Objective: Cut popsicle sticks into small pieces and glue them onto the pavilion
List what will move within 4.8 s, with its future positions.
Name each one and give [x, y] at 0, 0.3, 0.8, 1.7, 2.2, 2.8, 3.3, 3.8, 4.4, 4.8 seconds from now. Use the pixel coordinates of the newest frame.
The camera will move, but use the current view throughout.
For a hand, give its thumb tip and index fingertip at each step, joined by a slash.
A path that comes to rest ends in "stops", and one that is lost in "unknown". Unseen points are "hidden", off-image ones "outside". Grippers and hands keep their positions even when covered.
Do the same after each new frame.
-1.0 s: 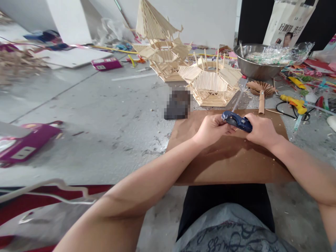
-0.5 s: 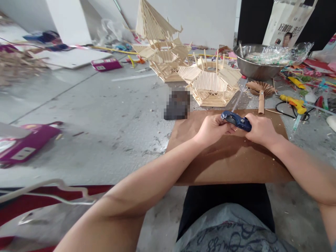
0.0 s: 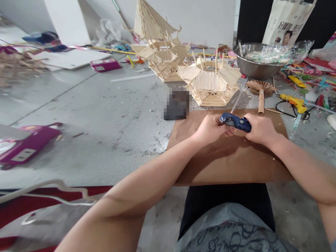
left hand: [229, 128]/[232, 129] [234, 127]/[233, 128] [232, 125]/[232, 128] [237, 124]/[230, 133] stops
right hand: [246, 130]/[244, 122] [246, 130]/[245, 122] [248, 126]/[244, 114] [246, 127]/[243, 118] [246, 127]/[244, 118] [247, 126]/[246, 118] [248, 126]/[246, 118] [249, 129]/[246, 121] [248, 128]/[245, 118] [249, 129]/[247, 121]

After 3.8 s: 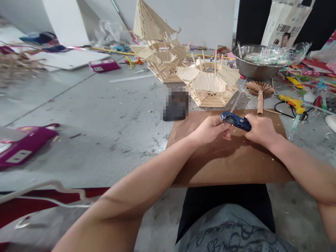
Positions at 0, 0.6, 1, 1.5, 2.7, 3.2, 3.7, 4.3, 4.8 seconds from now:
left hand: [236, 125]/[229, 129] [236, 124]/[229, 132] [236, 126]/[229, 132] [235, 127]/[229, 132] [226, 125]/[230, 129] [235, 126]/[229, 134] stops

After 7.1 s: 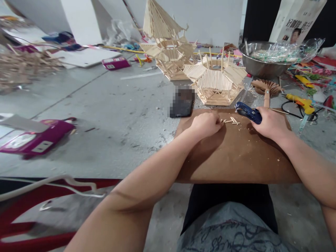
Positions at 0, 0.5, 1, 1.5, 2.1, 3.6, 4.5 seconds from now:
left hand: [222, 123]/[216, 126] [222, 120]/[218, 122] [228, 119]/[227, 121] [236, 118]/[238, 117] [240, 120]/[236, 120] [241, 121]/[236, 122] [241, 119]/[235, 113]

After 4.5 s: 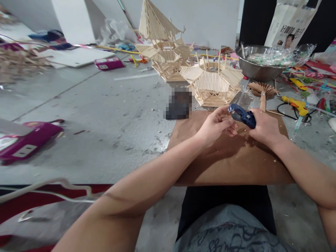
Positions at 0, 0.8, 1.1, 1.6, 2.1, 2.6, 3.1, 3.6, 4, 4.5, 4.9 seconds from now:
short wooden stick piece: [231, 115] [231, 117] [233, 115] [237, 124] [236, 127] [231, 118] stops
left hand: [238, 121]/[232, 115] [231, 109]/[229, 121] [237, 116]/[233, 124] [243, 122]/[236, 131] [242, 131]/[238, 137] [229, 125]/[228, 133] [231, 123]/[231, 131] [235, 124]/[231, 131] stops
right hand: [248, 125]/[249, 115] [249, 127]/[247, 114] [249, 125]/[249, 111] [239, 125]/[248, 112] [239, 126]/[248, 112] [247, 126]/[247, 113] [247, 126]/[248, 116] [247, 126]/[248, 117] [249, 127]/[249, 118] [249, 129]/[248, 121] [247, 127]/[247, 117]

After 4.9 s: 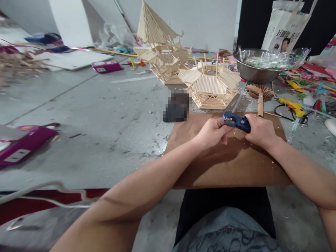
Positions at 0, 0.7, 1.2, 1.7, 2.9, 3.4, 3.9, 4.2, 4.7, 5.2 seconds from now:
right hand: [245, 129]/[245, 119] [246, 131]/[246, 124] [248, 130]/[246, 122] [246, 131]/[246, 126] [251, 128]/[245, 116] [247, 128]/[245, 118] [250, 128]/[247, 121] [250, 131]/[248, 124] [249, 129]/[246, 121] [250, 131]/[247, 124]

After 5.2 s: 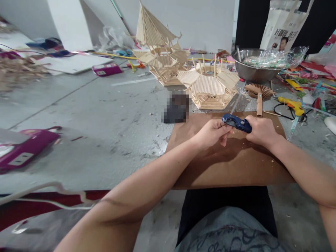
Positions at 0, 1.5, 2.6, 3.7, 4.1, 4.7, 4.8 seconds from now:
blue hand cutter: [238, 123] [245, 113] [238, 121] [237, 123] [237, 123] [244, 114] [243, 116]
right hand: [249, 131]/[246, 124] [249, 121]/[250, 110] [249, 128]/[245, 118] [248, 128]/[246, 121] [248, 130]/[246, 123] [247, 123]/[249, 115] [248, 125]/[248, 114]

